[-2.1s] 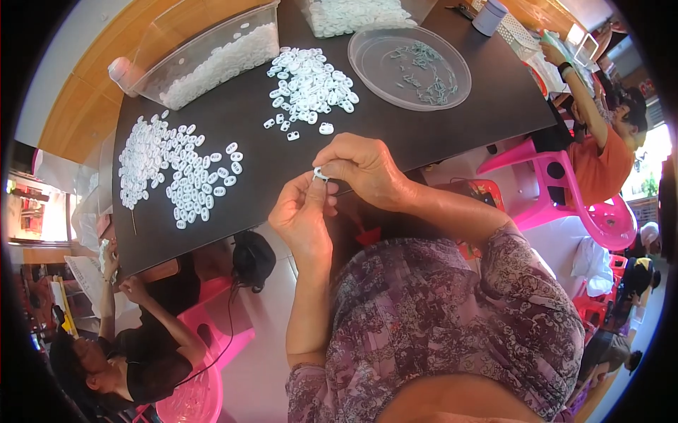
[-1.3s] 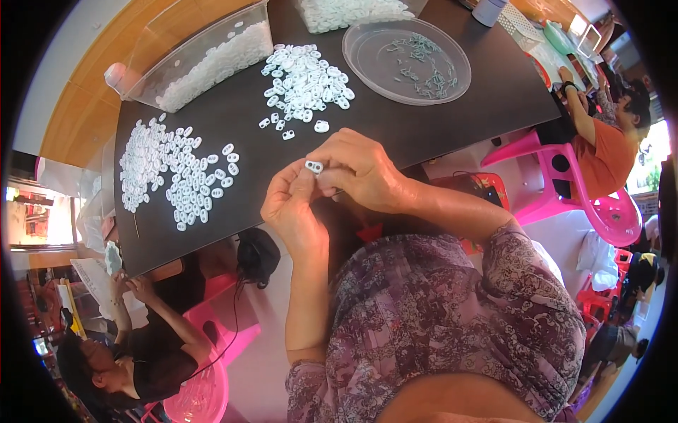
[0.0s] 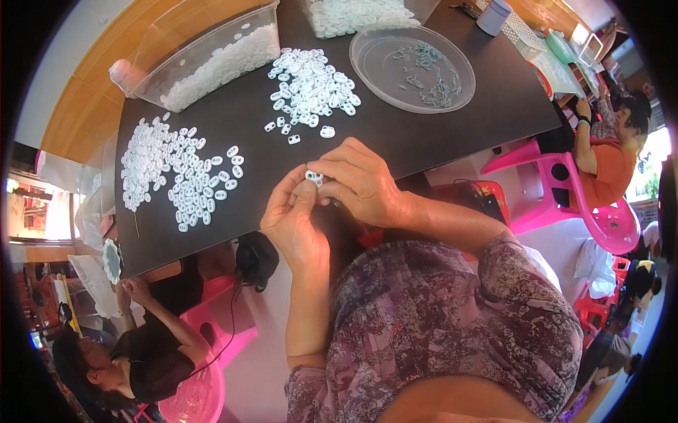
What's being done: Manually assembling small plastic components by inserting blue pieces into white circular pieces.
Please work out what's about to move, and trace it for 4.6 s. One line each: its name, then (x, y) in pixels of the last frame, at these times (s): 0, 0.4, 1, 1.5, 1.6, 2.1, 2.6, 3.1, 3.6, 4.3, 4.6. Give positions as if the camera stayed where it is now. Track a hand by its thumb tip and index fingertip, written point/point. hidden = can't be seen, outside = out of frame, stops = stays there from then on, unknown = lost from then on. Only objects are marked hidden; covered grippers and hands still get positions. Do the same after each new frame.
white oval plastic piece: (314, 177) (313, 178) (311, 179) (310, 179) (310, 180) (311, 181) (305, 184) (306, 188) (307, 195) (309, 200) (306, 208)
left hand: (308, 181)/(304, 168) (308, 183)/(303, 171) (308, 187)/(301, 173) (305, 186)/(300, 174) (304, 186)/(300, 174) (304, 190)/(301, 178) (298, 189)/(294, 174) (299, 198)/(296, 181) (297, 208)/(297, 193) (304, 203)/(296, 196) (294, 222)/(297, 208)
right hand: (328, 184)/(316, 166) (326, 187)/(315, 165) (322, 189)/(314, 167) (320, 188)/(311, 164) (320, 189)/(311, 165) (319, 189)/(312, 169) (315, 196)/(309, 174) (315, 195)/(308, 180) (311, 201)/(311, 189) (309, 207)/(310, 193) (306, 217)/(307, 199)

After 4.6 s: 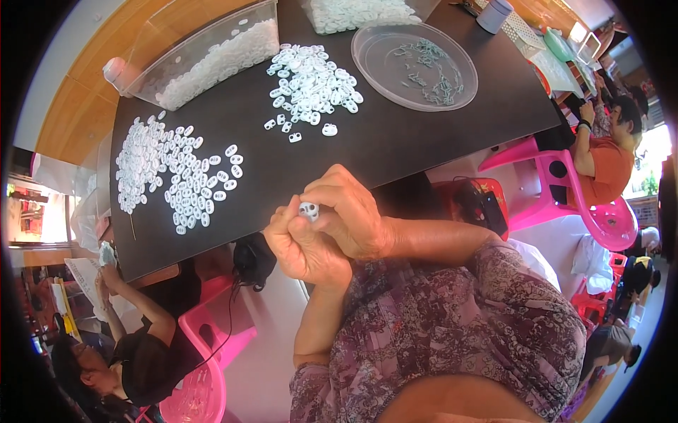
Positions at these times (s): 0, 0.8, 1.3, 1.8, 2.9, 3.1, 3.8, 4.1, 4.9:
white oval plastic piece: (308, 209) (311, 202) (378, 29) hidden hidden hidden hidden hidden hidden
white oval plastic piece: (329, 129) (329, 129) (331, 128) hidden hidden hidden (322, 153) (320, 158) (313, 172)
small blue insert: hidden hidden hidden hidden hidden hidden hidden (336, 144) (320, 168)
left hand: (296, 224)/(299, 209) (301, 221)/(298, 200) (328, 145)/(327, 127) (315, 138)/(321, 130) (331, 128)/(333, 130) (328, 125)/(327, 123) (314, 154)/(316, 153) (312, 160)/(313, 153) (313, 173)/(312, 169)
right hand: (309, 218)/(310, 200) (317, 205)/(318, 192) (384, 30)/(382, 21) outside (406, 81)/(405, 78) (402, 86)/(404, 84) (386, 92)/(385, 88) (353, 141)/(346, 137) (328, 168)/(323, 159)

